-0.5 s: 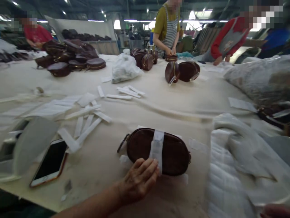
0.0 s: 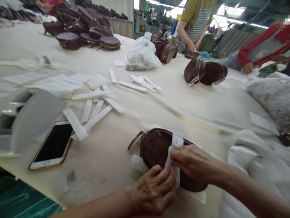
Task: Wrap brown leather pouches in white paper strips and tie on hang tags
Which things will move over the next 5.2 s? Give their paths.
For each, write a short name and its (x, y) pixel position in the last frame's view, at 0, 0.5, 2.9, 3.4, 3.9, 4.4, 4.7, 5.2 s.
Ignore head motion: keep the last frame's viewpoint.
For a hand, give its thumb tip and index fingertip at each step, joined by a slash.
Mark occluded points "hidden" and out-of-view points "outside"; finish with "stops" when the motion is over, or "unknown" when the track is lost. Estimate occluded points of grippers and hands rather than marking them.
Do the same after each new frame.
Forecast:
brown leather pouch: (172, 159) (175, 159) (193, 137) stops
wide white paper strip: (174, 154) (175, 157) (186, 136) stops
right hand: (177, 161)/(178, 168) (184, 149)/(182, 148) outside unknown

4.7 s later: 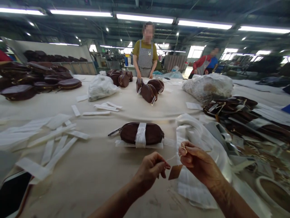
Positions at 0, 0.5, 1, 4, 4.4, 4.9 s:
brown leather pouch: (142, 133) (142, 133) (142, 133) (141, 136) (138, 143) (140, 155)
wide white paper strip: (141, 134) (141, 134) (141, 134) (140, 137) (139, 144) (138, 151)
hang tag with string: (175, 171) (150, 181) (143, 182) hidden hidden (141, 181)
left hand: (167, 164)/(166, 167) (156, 159)/(150, 163) (149, 152)/(143, 157) (131, 143)/(133, 140) (134, 157)/(133, 156) (131, 181)/(134, 176)
right hand: (186, 150)/(185, 150) (163, 165)/(159, 156) (150, 185)/(145, 174) unknown

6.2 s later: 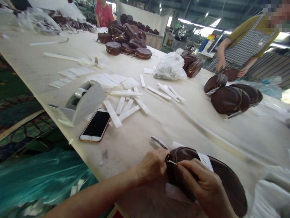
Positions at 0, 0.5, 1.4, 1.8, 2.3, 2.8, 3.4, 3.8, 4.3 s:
wide white paper strip: (206, 164) (209, 173) (203, 173) stops
hang tag with string: (177, 193) (175, 191) (171, 190) (168, 179) (166, 177) (168, 181) (180, 189) (179, 181) (166, 180)
left hand: (163, 162)/(170, 158) (163, 155)/(168, 154) (162, 150)/(164, 148) (158, 140)/(156, 139) (162, 145)/(163, 144) (163, 148)/(161, 150) (163, 153)/(164, 154) (161, 157)/(166, 150) (178, 191)/(185, 171)
right hand: (181, 168)/(177, 169) (173, 159)/(171, 164) (167, 156)/(165, 160) (164, 151)/(162, 154) (165, 150)/(163, 154) (167, 166)/(165, 158) (172, 182)/(171, 169) (182, 194)/(180, 184) (173, 187)/(163, 169)

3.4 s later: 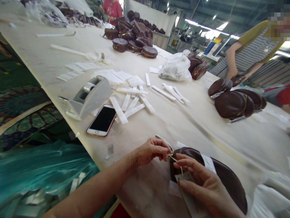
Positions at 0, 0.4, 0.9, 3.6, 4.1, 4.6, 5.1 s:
hang tag with string: (187, 187) (185, 179) (174, 177) hidden hidden hidden hidden
brown leather pouch: (233, 104) (233, 104) (233, 104) (233, 104) (233, 103) (227, 130) (229, 182)
left hand: (170, 151)/(170, 152) (168, 155)/(172, 149) (184, 189)/(192, 169) (214, 156)/(212, 155) unknown
right hand: (179, 179)/(177, 168) (188, 191)/(186, 182) (182, 184)/(171, 166) outside (239, 104)/(244, 102) (256, 135)/(256, 137) (269, 209)/(276, 196)

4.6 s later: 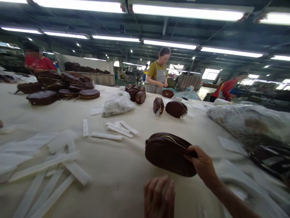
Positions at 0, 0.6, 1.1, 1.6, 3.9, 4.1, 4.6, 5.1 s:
brown leather pouch: (171, 154) outside outside outside outside outside outside outside
right hand: (186, 153)/(187, 154) outside outside outside outside outside unknown

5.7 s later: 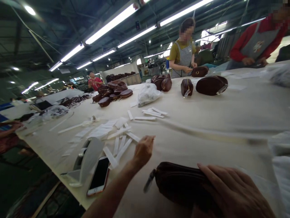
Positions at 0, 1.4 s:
brown leather pouch: (188, 185) (200, 194)
narrow white paper strip: (134, 137) (194, 173)
left hand: (150, 142)/(154, 138) (194, 170)/(204, 169)
right hand: (207, 186)/(198, 167) (218, 194)/(219, 176)

